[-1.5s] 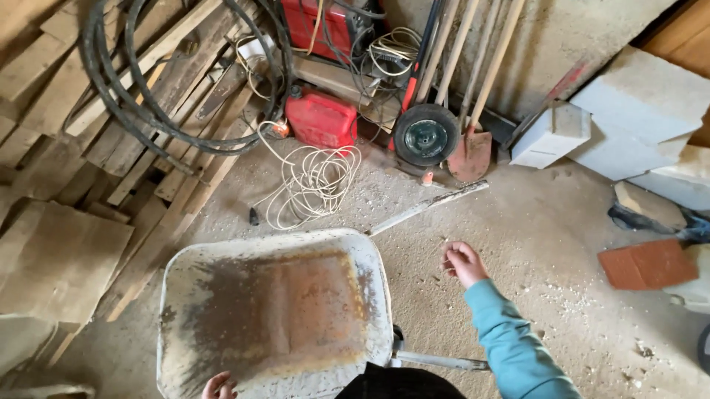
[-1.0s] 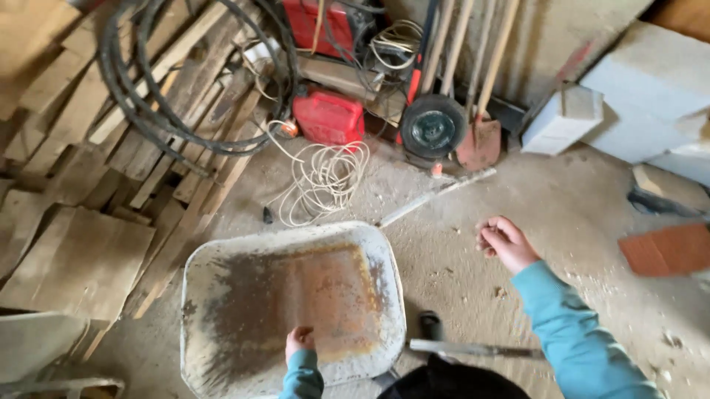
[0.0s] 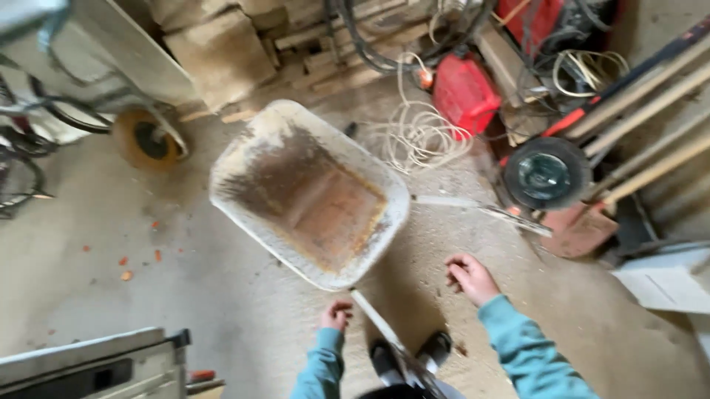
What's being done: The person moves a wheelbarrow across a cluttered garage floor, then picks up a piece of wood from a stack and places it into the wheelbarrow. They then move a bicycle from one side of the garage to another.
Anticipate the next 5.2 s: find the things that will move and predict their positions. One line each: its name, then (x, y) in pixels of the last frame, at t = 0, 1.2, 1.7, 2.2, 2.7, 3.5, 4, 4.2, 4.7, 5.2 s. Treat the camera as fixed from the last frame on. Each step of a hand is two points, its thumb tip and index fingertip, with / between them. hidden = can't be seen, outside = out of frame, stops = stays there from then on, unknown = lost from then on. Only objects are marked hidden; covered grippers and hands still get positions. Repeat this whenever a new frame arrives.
rusty white wheelbarrow: (316, 199) (319, 205) (317, 207) (299, 189) (257, 171) (227, 131) (214, 110) (221, 114) stops
right hand: (452, 267)/(447, 262) (511, 233)/(511, 215) (514, 238)/(519, 233) (493, 171)/(476, 157) (376, 51)/(374, 46) outside outside outside outside (233, 41)/(247, 37)

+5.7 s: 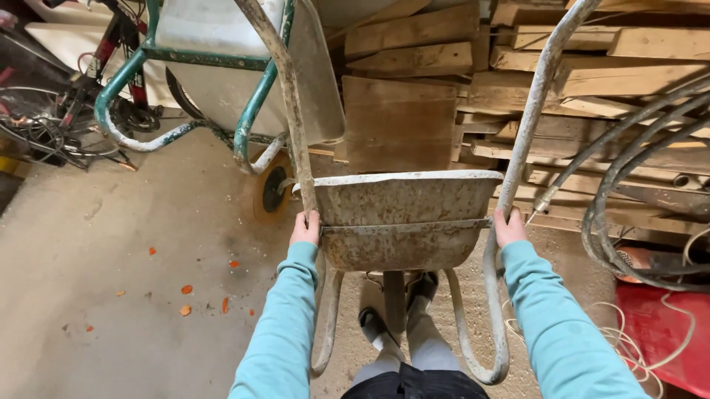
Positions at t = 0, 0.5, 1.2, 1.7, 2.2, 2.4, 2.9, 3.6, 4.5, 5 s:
rusty white wheelbarrow: (399, 222) (399, 219) (404, 221) (396, 190) (388, 206) (390, 205) (393, 185) (392, 172) (399, 142) (399, 142)
left hand: (316, 211)/(312, 213) (321, 197)/(324, 206) (321, 175)/(326, 186) (313, 121)/(317, 136) (298, 153)/(304, 164) (299, 144)/(304, 158) (317, 117)/(318, 127) (316, 128)/(308, 119) (252, 249)/(256, 235) (226, 319)/(225, 307)
right hand: (496, 207)/(507, 208) (507, 174)/(512, 182) (507, 168)/(511, 177) (494, 146)/(500, 158) (478, 159)/(485, 168) (478, 161)/(488, 170) (469, 131)/(480, 142) (456, 139)/(469, 139) (407, 196)/(410, 185) (345, 231)/(344, 226)

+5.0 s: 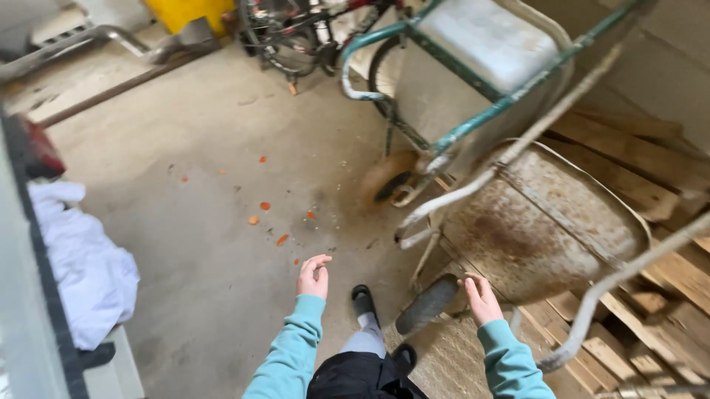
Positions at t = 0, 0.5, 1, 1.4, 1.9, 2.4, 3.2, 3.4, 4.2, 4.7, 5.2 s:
left hand: (322, 269)/(330, 260) (243, 256)/(240, 245) (163, 238)/(164, 230) (148, 195)/(149, 188) (150, 130)/(148, 123) (104, 73)/(105, 68) (41, 19)/(40, 15) (31, 6)/(25, 6) outside outside outside
right hand: (467, 280)/(465, 274) (376, 217)/(373, 215) (291, 156)/(292, 159) (262, 104)/(264, 110) (244, 41)/(244, 48) outside/(198, 6) outside outside outside outside outside

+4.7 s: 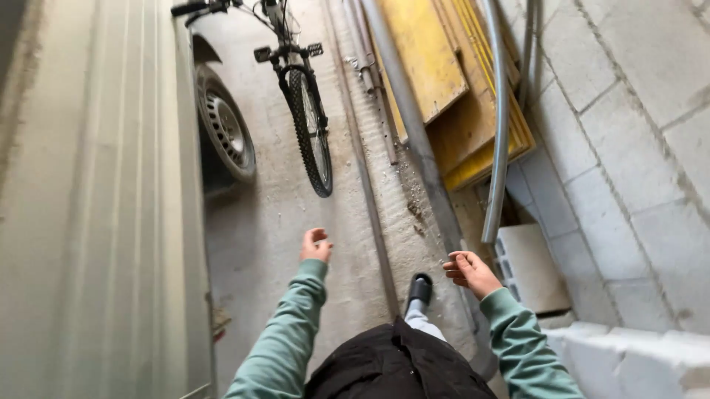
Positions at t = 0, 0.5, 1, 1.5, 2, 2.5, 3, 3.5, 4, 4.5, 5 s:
white and black mountain bike: (291, 61) (291, 61) (291, 61) (291, 61) (281, 40) (293, 44) (298, 75) (299, 118) (307, 160) (298, 206) (300, 225)
left hand: (327, 249)/(323, 236) (325, 207)/(326, 198) (291, 162)/(290, 154) (261, 157)/(260, 150) (280, 191)/(277, 186) (312, 210)/(309, 206) (325, 222)/(321, 217) (348, 249)/(344, 245) (365, 276)/(361, 273) (403, 307)/(397, 303) (419, 214)/(414, 261)
right hand: (459, 259)/(452, 258) (468, 155)/(460, 156) (369, 57)/(365, 55) (301, 3)/outside outside (288, 13)/(299, 10) (307, 70)/(315, 62) (317, 137)/(316, 134) (329, 207)/(329, 201) (327, 252)/(325, 239) (330, 263)/(331, 258)

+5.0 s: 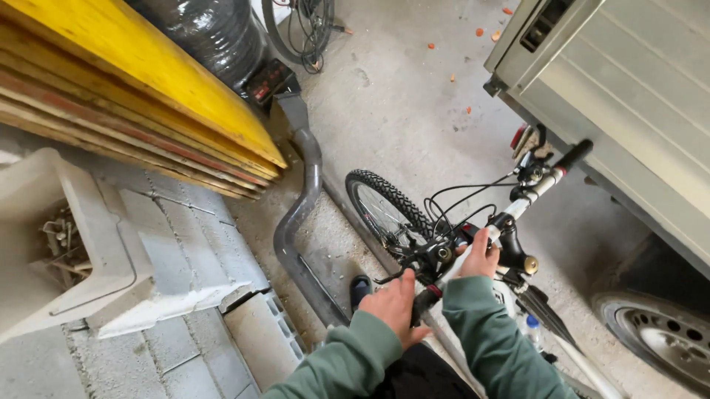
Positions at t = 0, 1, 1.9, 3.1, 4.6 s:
white and black mountain bike: (516, 277) (440, 237) (375, 160) (395, 162) (380, 35)
left hand: (428, 326)/(409, 270) (324, 256)/(319, 239) (257, 143)/(251, 137) (261, 46)/(257, 48) (274, 91)/(281, 91)
right hand: (487, 231)/(484, 240) (401, 202)/(406, 207) (327, 114)/(332, 129) (441, 245)/(463, 234) (372, 28)/(395, 35)

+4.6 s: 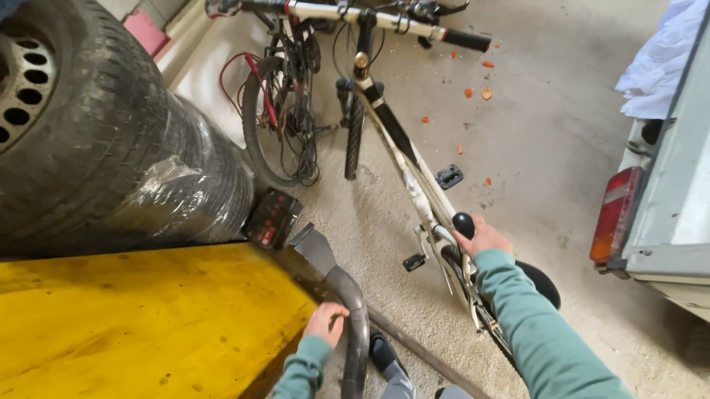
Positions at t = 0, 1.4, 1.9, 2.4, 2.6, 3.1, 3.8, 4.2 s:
white and black mountain bike: (413, 177) (451, 77) (444, 58) (451, 62) (457, 40) (461, 38) (450, 13) outside
left hand: (337, 317)/(345, 314) (402, 219)/(409, 219) (398, 60)/(403, 59) outside outside outside outside outside
right hand: (450, 230)/(473, 223) (463, 121)/(485, 112) (461, 127)/(477, 127) (468, 129)/(486, 123) (470, 132)/(490, 127) (475, 138)/(493, 135) (470, 122)/(487, 121) (451, 89)/(464, 88)

